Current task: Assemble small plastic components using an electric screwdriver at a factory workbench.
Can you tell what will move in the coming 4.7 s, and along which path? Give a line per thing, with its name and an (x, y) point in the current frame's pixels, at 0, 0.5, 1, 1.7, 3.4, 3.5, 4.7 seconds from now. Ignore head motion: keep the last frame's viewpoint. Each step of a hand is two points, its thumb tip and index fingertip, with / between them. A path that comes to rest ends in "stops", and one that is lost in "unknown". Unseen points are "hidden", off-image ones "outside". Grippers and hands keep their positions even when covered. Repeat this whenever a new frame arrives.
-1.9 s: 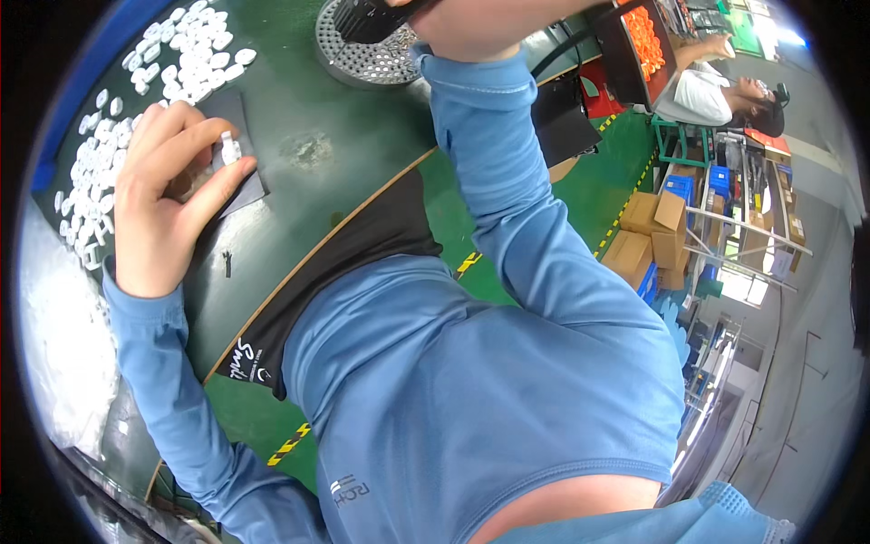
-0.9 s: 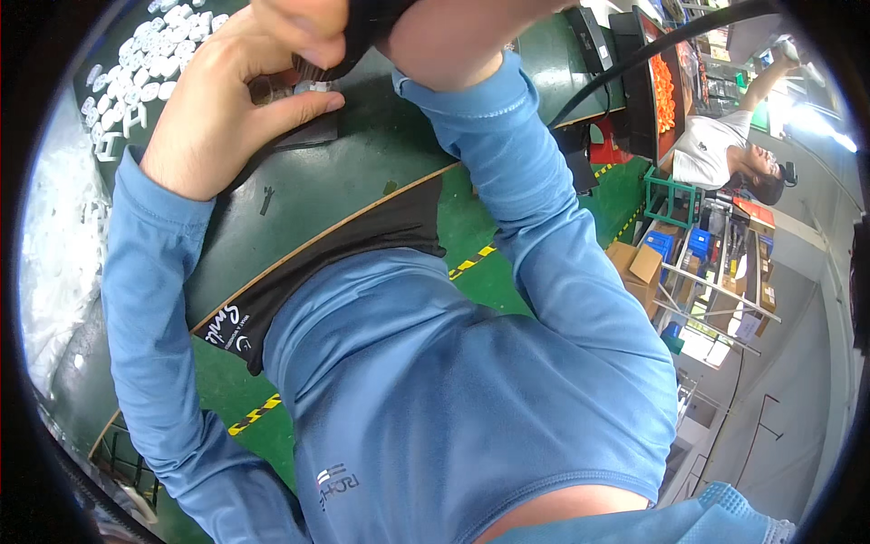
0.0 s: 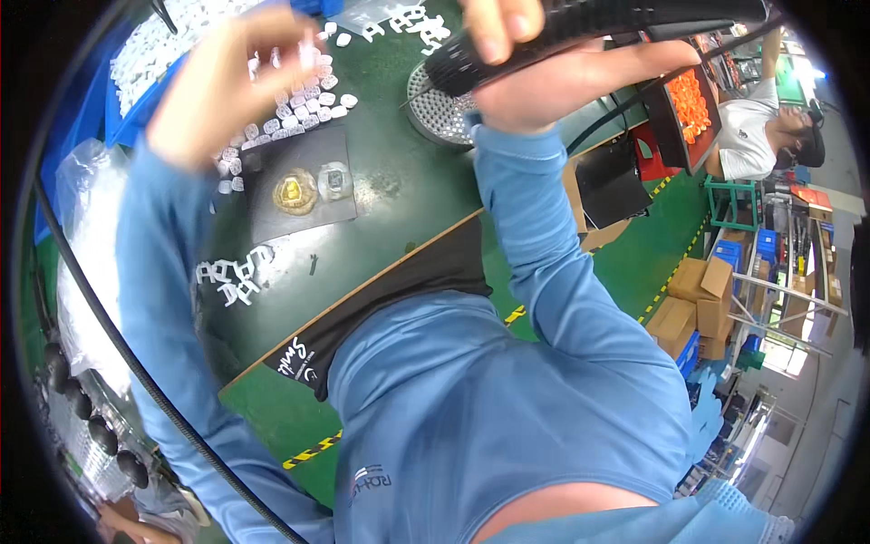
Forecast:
black electric screwdriver: (571, 27) (513, 50) (506, 54) (463, 54) stops
small white plastic housing: hidden hidden hidden (338, 83) (344, 161) (345, 161) (333, 178)
white H-shaped plastic piece: hidden hidden hidden hidden (259, 254) (259, 254) (347, 191)
left hand: (317, 68)/(308, 52) (356, 27)/(352, 15) (360, 39)/(368, 26) (339, 89)/(334, 86) (256, 273)/(241, 241) (257, 273)/(243, 241) (352, 44)/(364, 34)
right hand: (690, 70)/outside (619, 63)/outside (613, 57)/outside (490, 99)/(519, 71) (358, 190)/(341, 172) (359, 195)/(342, 174) (337, 212)/(345, 173)

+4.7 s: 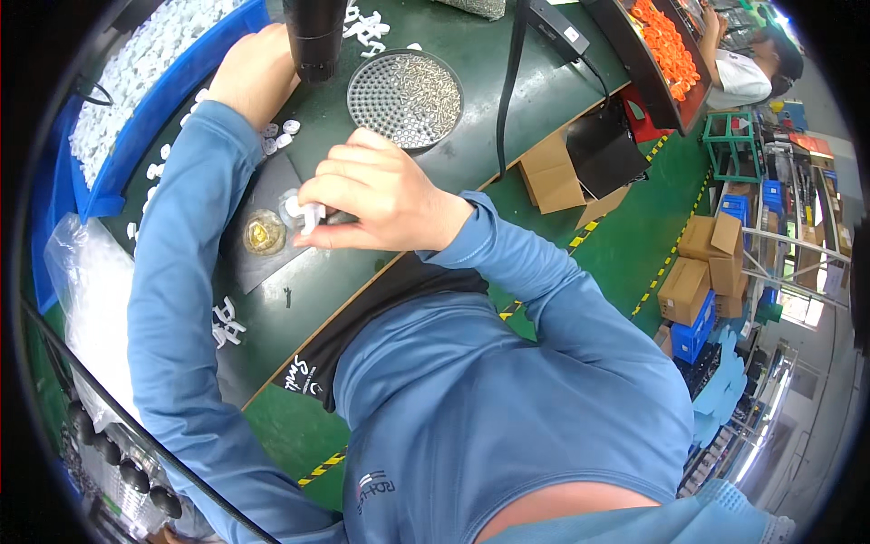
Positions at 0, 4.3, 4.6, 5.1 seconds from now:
black electric screwdriver: (315, 33) hidden (439, 94) (438, 93)
left hand: (300, 59)/(310, 46) (294, 223)/(280, 196) stops

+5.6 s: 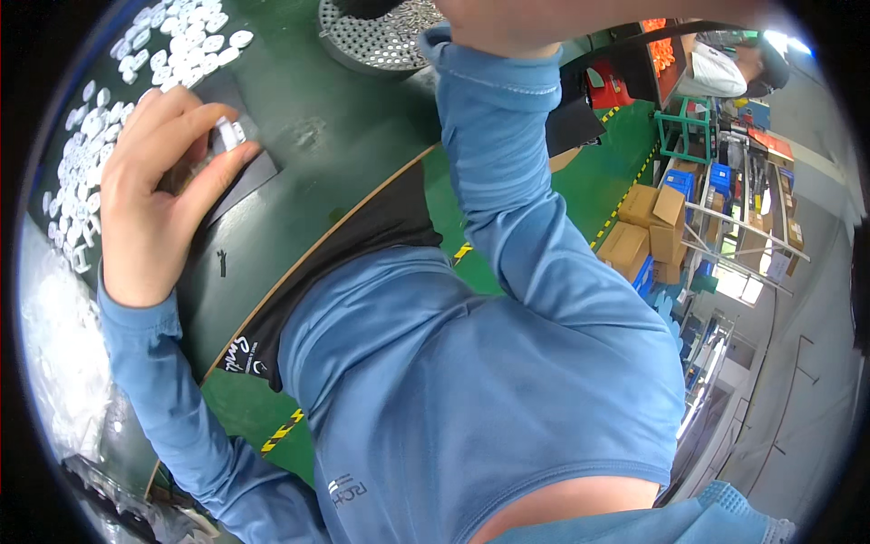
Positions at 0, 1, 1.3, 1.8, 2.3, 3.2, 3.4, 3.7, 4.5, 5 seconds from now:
black electric screwdriver: (370, 7) (243, 88) (224, 110) outside (414, 14) (244, 64) (199, 91) (195, 114) (250, 25) (203, 94)
small white plastic housing: (230, 135) (244, 128) (242, 127) (226, 139) (216, 144) (237, 126) (243, 121) stops
left hand: (238, 153)/(219, 123) (247, 147)/(224, 117) (245, 142)/(220, 114) (231, 159)/(217, 125) (231, 162)/(213, 128) (241, 142)/(227, 105) (251, 136)/(222, 113) (259, 136)/(199, 151) (220, 116)/(208, 105) (251, 139)/(202, 133)

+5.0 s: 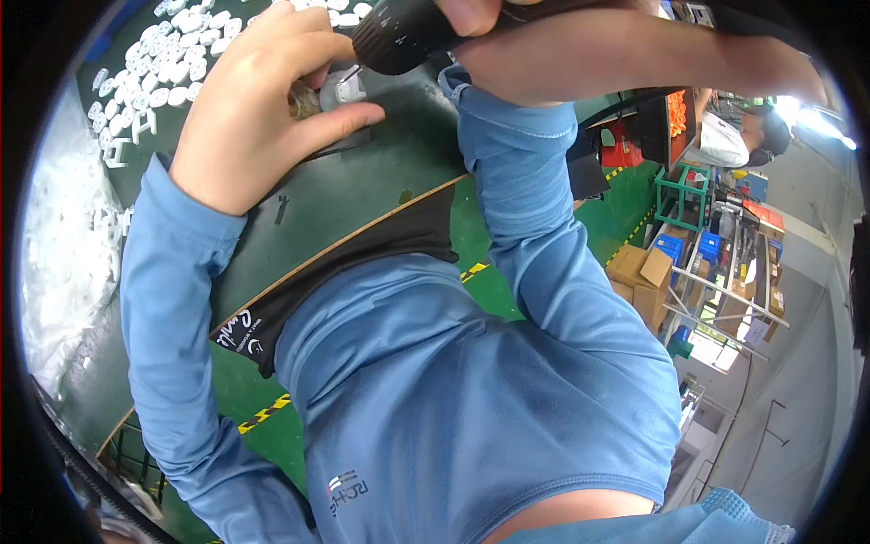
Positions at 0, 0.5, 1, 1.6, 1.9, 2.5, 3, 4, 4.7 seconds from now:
black electric screwdriver: (419, 30) (387, 49) (350, 51) (749, 72) (686, 53) outside hidden hidden hidden
small white plastic housing: (349, 88) (347, 88) (338, 88) outside hidden hidden hidden hidden hidden
small white plastic housing: hidden hidden hidden hidden hidden hidden (369, 22) (327, 96) (335, 93)
left hand: (343, 104)/(309, 77) (352, 106)/(308, 84) (345, 110)/(309, 78) outside unknown

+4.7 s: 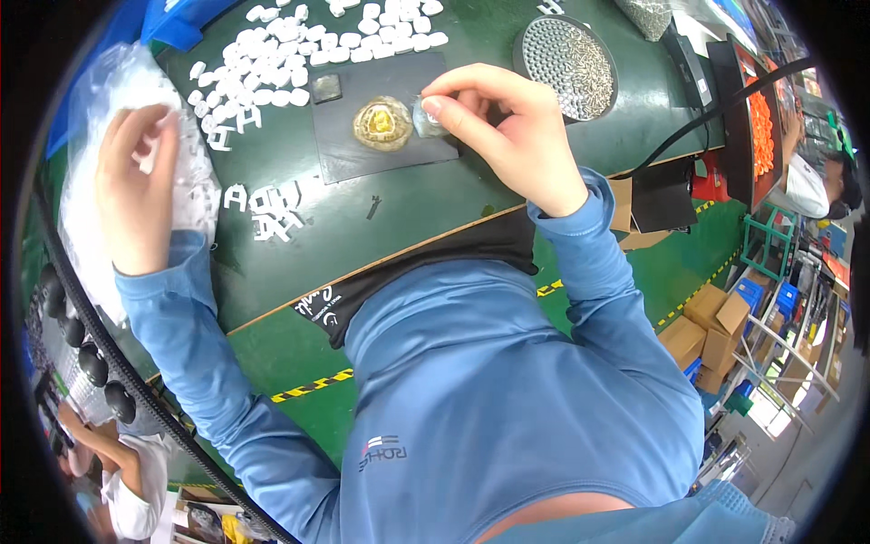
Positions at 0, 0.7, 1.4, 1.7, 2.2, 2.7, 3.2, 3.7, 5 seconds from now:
black electric screwdriver: hidden outside outside outside hidden hidden hidden (592, 77) (499, 74)
small white plastic housing: (431, 109) (440, 106) (484, 69) (449, 99) (439, 110) (435, 109) (419, 108) (410, 111) (423, 109)
white H-shaped plastic piece: (249, 120) (262, 107) (477, 62) (450, 94) (442, 104) (434, 102) (418, 101) (409, 105) hidden
left hand: (172, 118)/(164, 114) (245, 95)/(239, 89) (456, 76)/(465, 77) (421, 98)/(417, 112) (283, 32)/(303, 25) (416, 129)/(429, 78) (417, 124)/(418, 92) (408, 127)/(416, 96) (423, 124)/(414, 89)
right hand: (431, 106)/(432, 100) (436, 104)/(439, 97) (468, 72)/(484, 54) (424, 127)/(447, 82) (439, 126)/(441, 86) (532, 63)/(593, 15) unknown

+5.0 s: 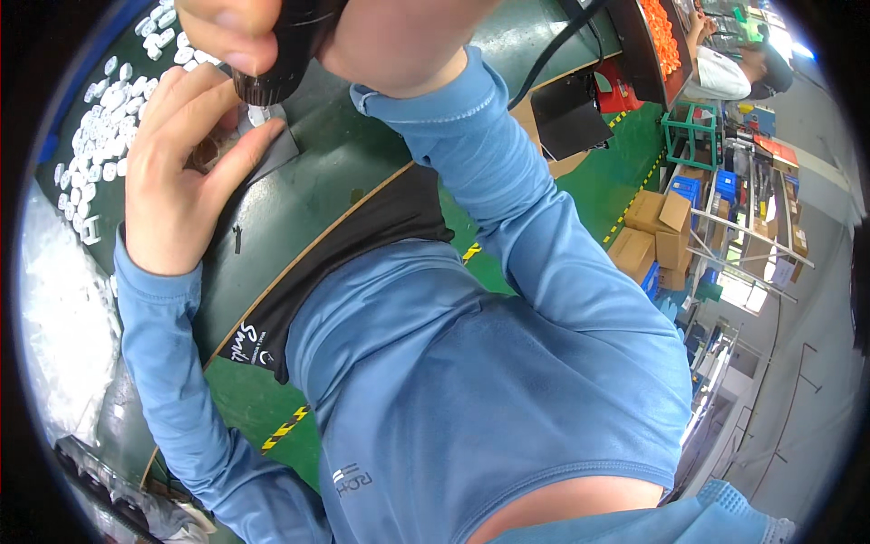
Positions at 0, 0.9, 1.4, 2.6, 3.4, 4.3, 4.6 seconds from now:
black electric screwdriver: (291, 44) (352, 7) (445, 8) (286, 36) (242, 85) outside outside
small white plastic housing: (258, 114) (254, 119) (251, 118) (273, 105) (279, 107) hidden hidden
left hand: (265, 129)/(241, 98) (260, 132)/(245, 98) (253, 133)/(246, 101) (278, 118)/(256, 88) (271, 134)/(235, 110) unknown

